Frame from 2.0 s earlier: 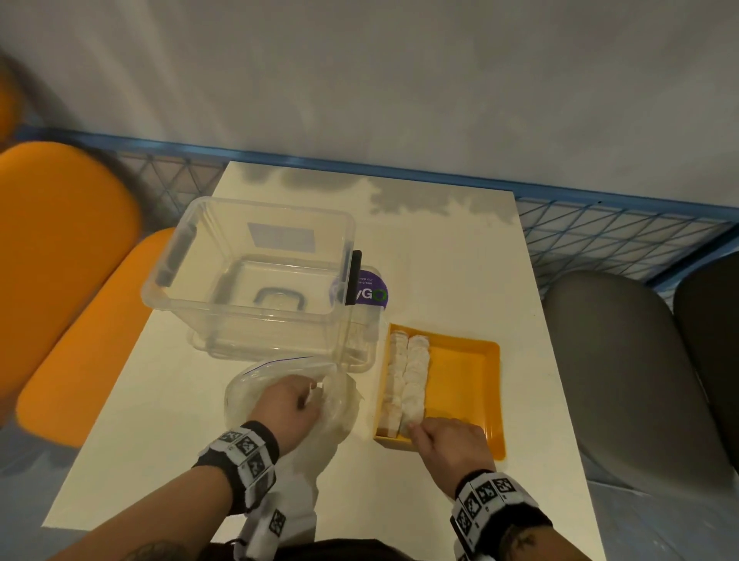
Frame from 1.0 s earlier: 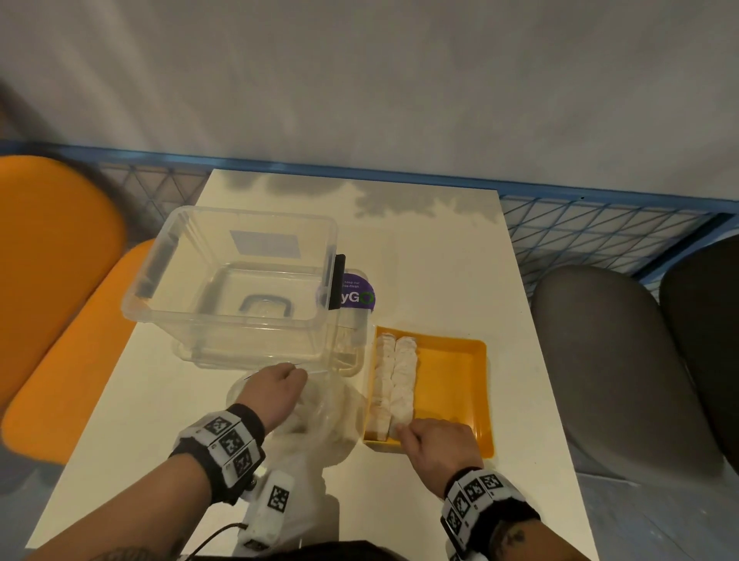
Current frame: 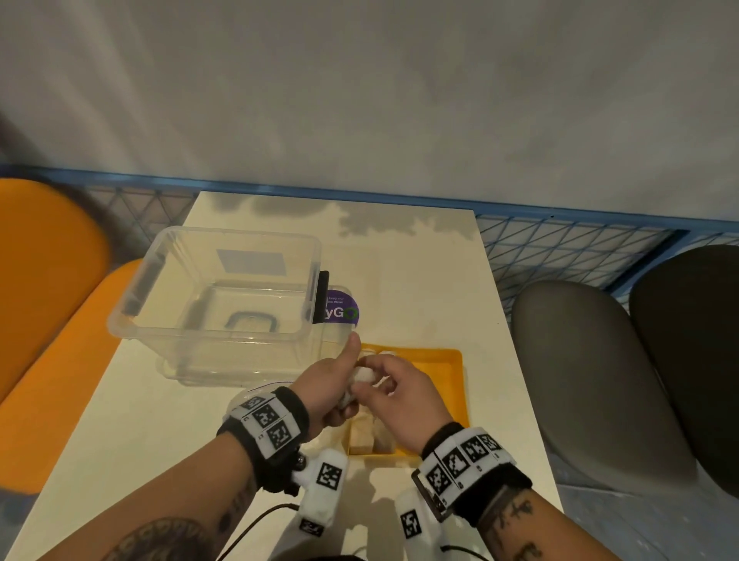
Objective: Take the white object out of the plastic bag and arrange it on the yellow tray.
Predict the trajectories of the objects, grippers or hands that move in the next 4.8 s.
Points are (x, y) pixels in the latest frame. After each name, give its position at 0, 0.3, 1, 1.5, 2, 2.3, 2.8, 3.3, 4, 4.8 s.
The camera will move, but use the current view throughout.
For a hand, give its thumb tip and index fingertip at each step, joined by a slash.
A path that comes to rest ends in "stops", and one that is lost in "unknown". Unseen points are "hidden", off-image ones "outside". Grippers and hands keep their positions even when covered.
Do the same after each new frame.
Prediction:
small white pouch: (363, 377) (381, 361) (409, 399) (404, 371) (404, 363) (402, 364) hidden hidden hidden (408, 359)
small white pouch: hidden hidden hidden hidden hidden hidden (356, 372) (380, 362) (396, 374) (407, 378)
left hand: (358, 330)/(370, 383) (387, 367)/(382, 382) (365, 386)/(354, 364) (364, 385)/(353, 367) (363, 384)/(354, 367) (363, 384)/(354, 365) (374, 381)/(362, 332) (379, 379)/(367, 310) (390, 386)/(392, 374) (363, 390)/(352, 350)
right hand: (353, 384)/(354, 368) (382, 358)/(389, 368) (420, 389)/(417, 391) (416, 358)/(415, 357) (414, 371)/(414, 379) (409, 377)/(410, 382) (378, 359)/(382, 370) (388, 351)/(388, 358) (408, 360)/(403, 356) (421, 368)/(414, 364)

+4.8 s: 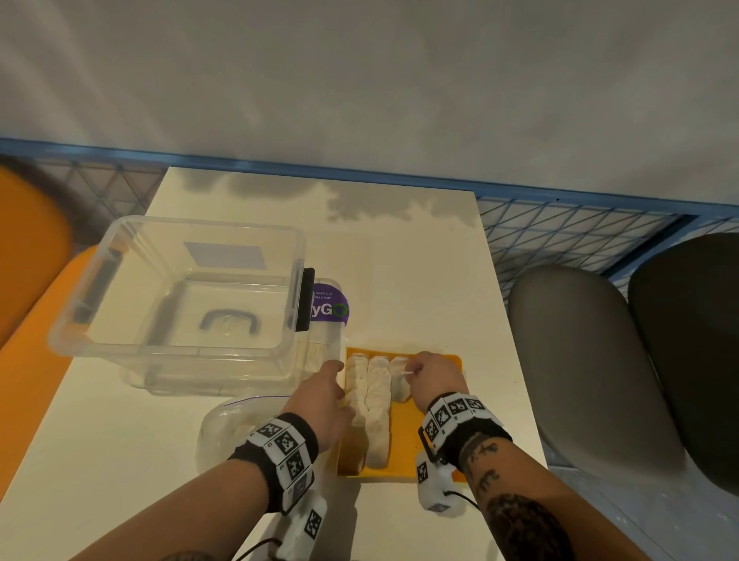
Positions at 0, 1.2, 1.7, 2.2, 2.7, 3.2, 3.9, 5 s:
clear plastic zip bag: (238, 428) (276, 449) (273, 439) (272, 430) (228, 423) stops
small white pouch: hidden hidden hidden hidden (268, 402) (340, 408) (375, 386) (400, 397)
left hand: (353, 405)/(341, 358) (233, 427)/(202, 425) (229, 438)/(194, 410) (268, 443)/(266, 425) (266, 402)/(265, 410) (349, 409)/(347, 417) (366, 387)/(366, 403) (325, 413)/(329, 398)
right hand: (416, 375)/(409, 369) (376, 475)/(377, 471) (375, 473)/(377, 471) (377, 473)/(378, 467) (375, 474)/(377, 469) (371, 414)/(371, 410) (384, 400)/(398, 399) (406, 383)/(406, 383)

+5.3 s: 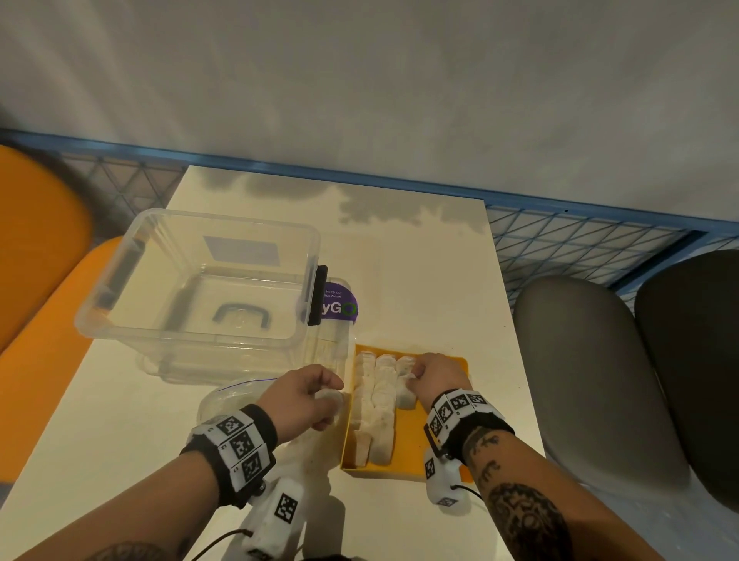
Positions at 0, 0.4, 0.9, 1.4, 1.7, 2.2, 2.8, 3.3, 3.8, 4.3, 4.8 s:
clear plastic zip bag: (236, 404) (236, 404) (236, 404) (236, 404) (236, 404) (236, 404) (236, 404) (276, 426) (269, 424) (276, 436) (272, 435)
small white pouch: (329, 404) (345, 401) (377, 395) (385, 423) (405, 415) stops
small white pouch: hidden hidden hidden hidden hidden hidden hidden hidden hidden (228, 394) (193, 416)
left hand: (338, 402)/(339, 389) (354, 416)/(355, 370) (367, 387)/(364, 358) (383, 422)/(384, 373) (363, 409)/(372, 393) (358, 419)/(362, 382) (355, 414)/(361, 386) (267, 431)/(273, 426) (282, 418)/(281, 393) (229, 407)/(242, 416) (212, 423)/(214, 426)
right hand: (414, 378)/(414, 375) (375, 377)/(376, 376) (390, 404)/(391, 404) (388, 415)/(386, 413) (412, 410)/(409, 409) (418, 402)/(411, 398) (413, 387)/(413, 376) (372, 470)/(380, 467) (376, 467)/(378, 462) (377, 466)/(380, 464) (366, 456)/(371, 450)

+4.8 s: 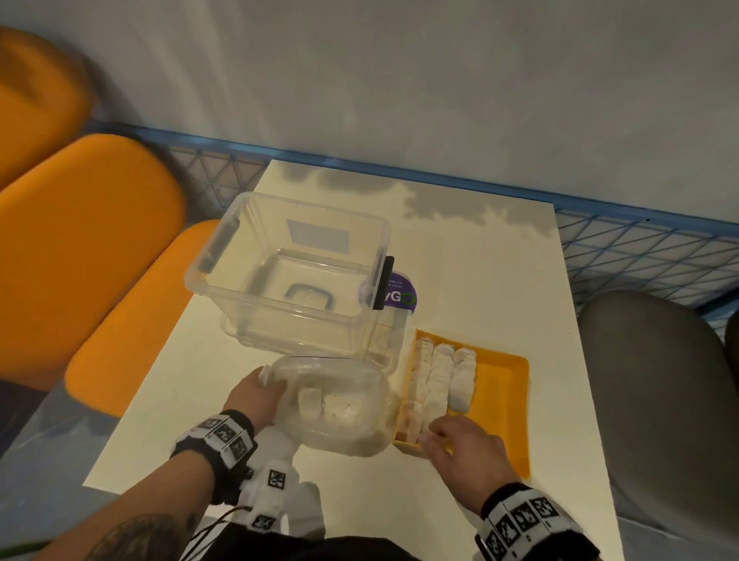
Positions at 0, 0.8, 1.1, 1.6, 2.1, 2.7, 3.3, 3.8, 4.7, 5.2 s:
clear plastic zip bag: (331, 404) (334, 397) (333, 401) (325, 393) (316, 388) (288, 376) stops
small white pouch: hidden hidden hidden (304, 376) (286, 371) (420, 363) (461, 365) (462, 423) hidden hidden
small white pouch: (267, 375) (310, 389) (299, 385) (281, 377) (261, 359) (373, 342) (403, 360) (383, 358) (405, 370) (437, 391)
left hand: (282, 384)/(283, 387) (318, 389)/(315, 378) (315, 401)/(301, 406) (298, 376)/(294, 385) (292, 377)/(282, 366) (413, 360)/(408, 342) (434, 376)/(428, 373) (407, 367)/(405, 368) (416, 396)/(424, 369) (438, 384)/(441, 392)
right hand: (421, 432)/(425, 429) (356, 391)/(359, 370) (362, 400)/(353, 369) (360, 373)/(361, 360) (349, 361)/(358, 339) (431, 373)/(425, 373) (475, 356)/(467, 355) (467, 409)/(459, 408) (423, 358)/(424, 335) (439, 368)/(442, 355)

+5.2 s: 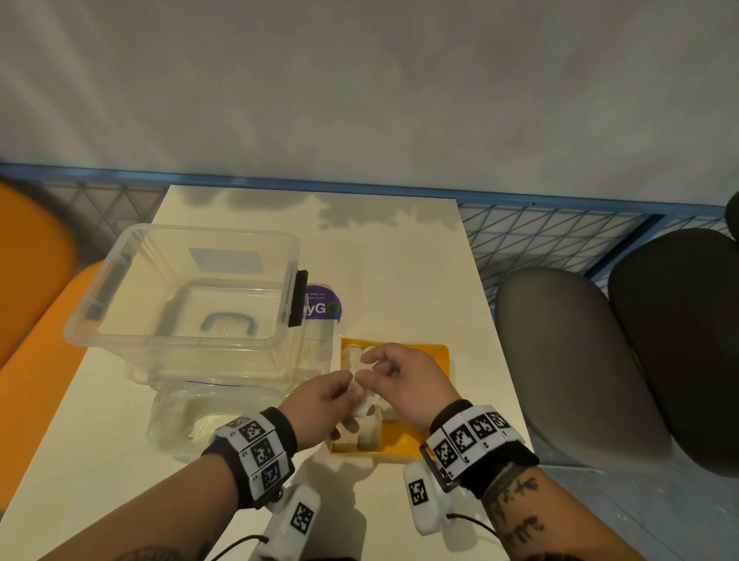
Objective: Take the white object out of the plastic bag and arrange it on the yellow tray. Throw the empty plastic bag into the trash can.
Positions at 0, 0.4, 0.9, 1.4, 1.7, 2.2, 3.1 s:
clear plastic zip bag: (206, 418) (206, 418) (206, 418) (206, 418) (206, 418) (206, 418) (200, 439)
small white pouch: (361, 396) (363, 392) (397, 434) (393, 425) (391, 423) (388, 405) (388, 405)
left hand: (362, 388)/(366, 396) (362, 389)/(354, 411) (343, 403)/(342, 384) (339, 414)/(344, 383) (340, 413)/(344, 383) (271, 407)/(276, 401) (219, 412)/(202, 390)
right hand: (358, 373)/(361, 359) (357, 385)/(357, 381) (394, 427)/(390, 422) (392, 405)/(389, 401) (390, 400)/(390, 382) (379, 448)/(377, 455) (230, 445)/(226, 427)

